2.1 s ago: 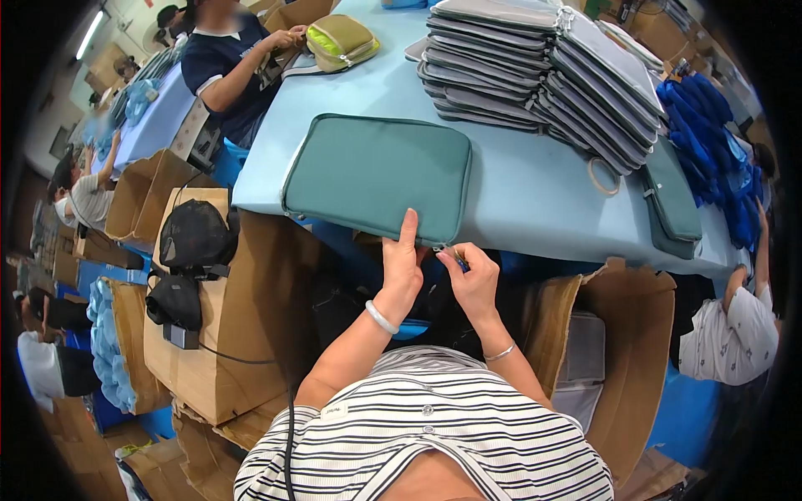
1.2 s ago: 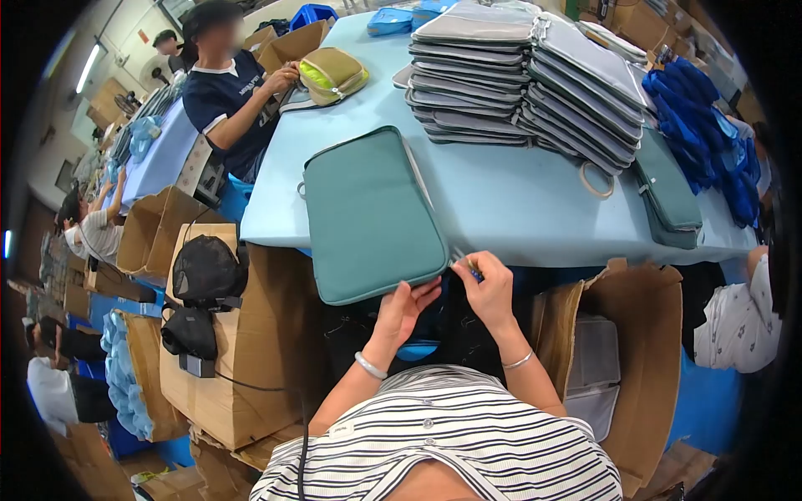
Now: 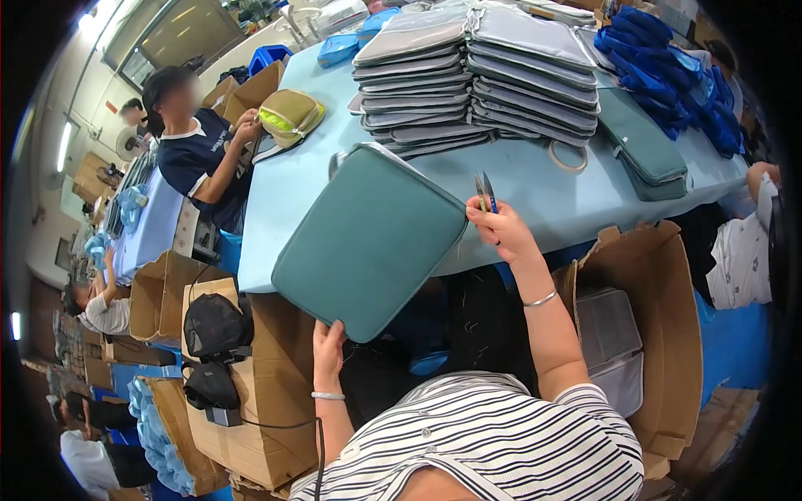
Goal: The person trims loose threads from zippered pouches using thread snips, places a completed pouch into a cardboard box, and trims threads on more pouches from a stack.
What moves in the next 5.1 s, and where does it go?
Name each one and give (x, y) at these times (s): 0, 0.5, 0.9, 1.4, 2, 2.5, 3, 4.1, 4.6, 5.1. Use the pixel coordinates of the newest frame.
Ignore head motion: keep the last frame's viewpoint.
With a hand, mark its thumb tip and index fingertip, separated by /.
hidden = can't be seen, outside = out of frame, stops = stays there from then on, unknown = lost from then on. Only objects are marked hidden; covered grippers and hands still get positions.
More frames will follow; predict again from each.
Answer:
teal zippered pouch with grey strap: (370, 242) (377, 243) (383, 239) (378, 240) (370, 260) (375, 260) (367, 274) (376, 283) (373, 284) (361, 263)
blue and yellow thread snips: (486, 197) (486, 204) (494, 215) (487, 236) (493, 188) (484, 200) (482, 215) (487, 234) (486, 237) (458, 241)
left hand: (338, 320)/(337, 306) (388, 323)/(389, 301) (384, 287)/(394, 274) (380, 301)/(385, 286) (384, 326)/(384, 310) (351, 309)/(360, 292) (354, 320)/(357, 300) (336, 320)/(353, 302) (336, 319)/(354, 303) (326, 311)/(339, 293)
right hand: (470, 210)/(469, 210) (469, 217)/(471, 218) (478, 229)/(475, 225) (469, 254)/(472, 259) (472, 197)/(470, 189) (469, 211)/(461, 213) (469, 225)/(474, 232) (473, 237)/(473, 236) (462, 253)/(462, 249) (441, 250)/(449, 244)

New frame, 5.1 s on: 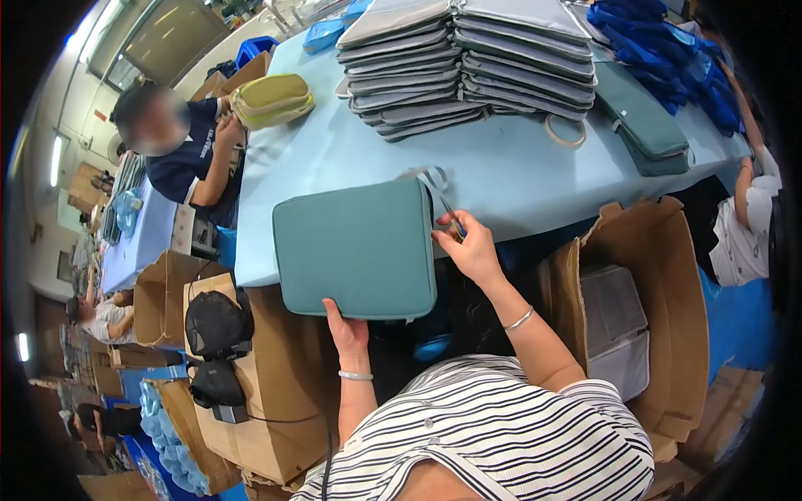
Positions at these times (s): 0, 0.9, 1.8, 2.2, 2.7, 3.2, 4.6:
teal zippered pouch with grey strap: (356, 249) (360, 238) (373, 246) (344, 244) (350, 242) (355, 221) (289, 232)
blue and yellow thread snips: (455, 222) (462, 267) (487, 199) (445, 254) (442, 250) (467, 240) (292, 267)
left hand: (323, 300)/(336, 282) (402, 274)/(397, 264) (384, 307)/(383, 286) (394, 290)/(397, 272) (392, 294)/(397, 281) (307, 295)/(319, 280) (296, 278)/(289, 269)
right hand: (438, 232)/(445, 225) (436, 275)/(455, 273) (472, 207)/(481, 208) (438, 254)/(447, 252) (436, 253)/(447, 249) (447, 243)/(447, 236) (302, 265)/(287, 259)

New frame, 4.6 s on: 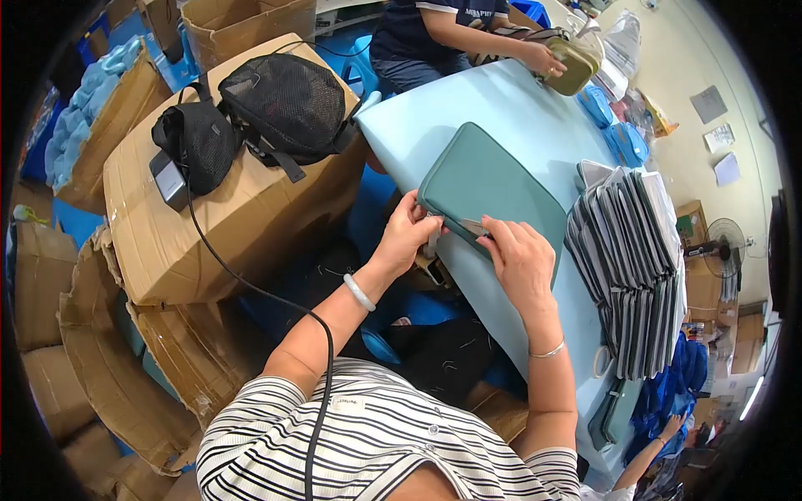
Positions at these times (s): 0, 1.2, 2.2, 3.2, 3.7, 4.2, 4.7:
blue and yellow thread snips: (477, 228) (456, 217) (455, 217) (473, 219) (475, 223) (452, 220) (447, 218)
right hand: (484, 240)/(489, 222) (482, 227)/(472, 209) (481, 228)/(474, 217) (491, 226)/(492, 222) (489, 233)/(486, 219) (474, 228)/(476, 228) (472, 228)/(469, 226)

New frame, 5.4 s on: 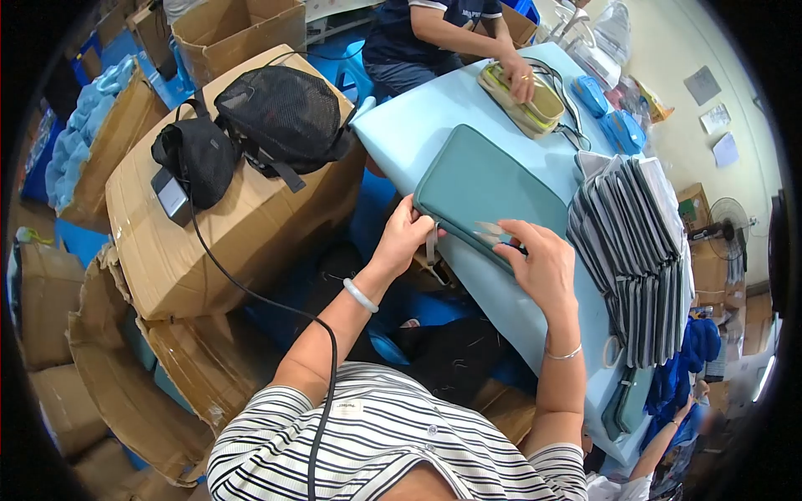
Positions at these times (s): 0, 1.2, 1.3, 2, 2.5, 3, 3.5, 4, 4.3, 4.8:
teal zippered pouch with grey strap: (489, 195) (511, 212) (512, 214) (523, 187) (501, 221) stops
blue and yellow thread snips: (494, 234) (572, 316) (572, 313) (592, 315) (582, 336) (575, 341) (571, 339) (566, 331) (561, 319) (556, 310)
left hand: (432, 220)/(436, 201) (440, 220)/(433, 225) (449, 242)/(444, 250) (510, 228)/(535, 203) (481, 256)/(471, 252) outside outside outside/(506, 490) (510, 489)/(521, 484) (505, 305)/(505, 296)
right hand: (503, 248)/(508, 229) (560, 310)/(570, 303) (563, 305)/(569, 299) (583, 302)/(591, 287) (572, 328)/(572, 318) (562, 334)/(561, 325) (559, 331)/(556, 324) (552, 324)/(549, 318) (546, 313)/(545, 306) (542, 302)/(542, 293)

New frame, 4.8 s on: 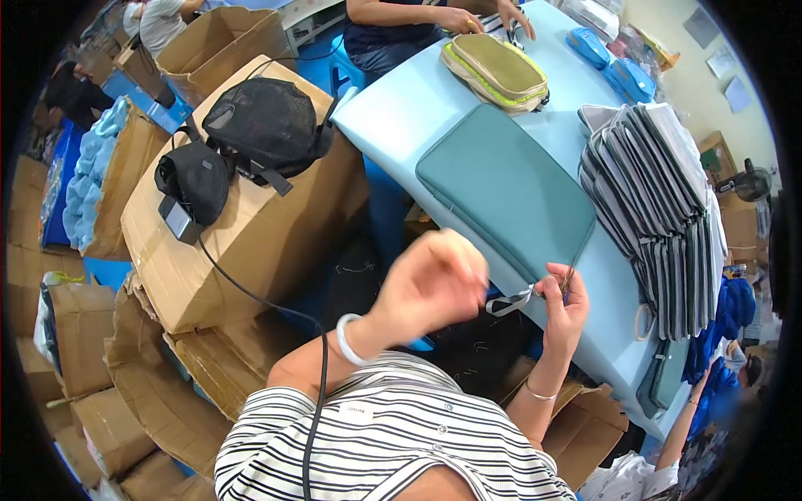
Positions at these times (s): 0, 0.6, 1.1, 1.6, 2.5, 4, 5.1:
teal zippered pouch with grey strap: (506, 194) (506, 194) (506, 194) (506, 194) (506, 194) (495, 203) (488, 256)
blue and yellow thread snips: (566, 284) (531, 246) (469, 211) (465, 210) (455, 207) (550, 319) (597, 307)
left hand: (472, 290)/(473, 280) (412, 200)/(424, 208) (447, 214)/(443, 215) (440, 210)/(441, 212) (440, 209)/(441, 211) (456, 233)/(460, 228) (442, 277)/(444, 259)
right hand: (549, 277)/(549, 267) (517, 252)/(524, 227) (480, 224)/(483, 204) (477, 221)/(478, 204) (478, 217)/(477, 215) (534, 317)/(555, 299) (590, 302)/(582, 309)

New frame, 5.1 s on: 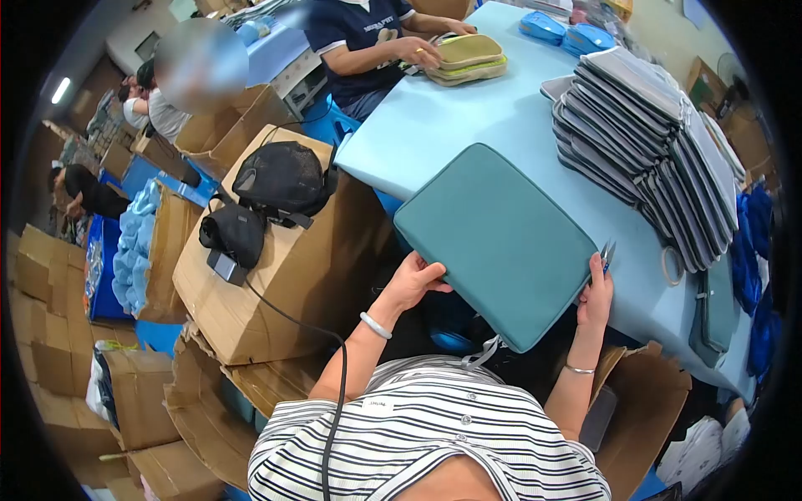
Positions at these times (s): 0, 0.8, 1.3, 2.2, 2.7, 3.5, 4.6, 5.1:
teal zippered pouch with grey strap: (496, 244) (459, 151) (494, 188) (488, 193) (488, 196) (410, 306) (234, 449) (276, 440)
blue and yellow thread snips: (606, 257) (636, 218) (623, 251) (603, 230) (602, 231) (597, 235) hidden hidden
left hand: (444, 262)/(447, 250) (390, 203)/(403, 190) (449, 233)/(471, 216) (463, 225)/(462, 220) (475, 227)/(472, 221) (354, 330)/(369, 317) (239, 467)/(241, 461) (256, 447)/(267, 459)
right hand: (597, 253)/(593, 264) (624, 214)/(615, 201) (609, 246)/(605, 237) (591, 228)/(591, 219) (590, 229)/(589, 220) (586, 229)/(585, 219) (576, 233)/(585, 227) (573, 231)/(582, 225)

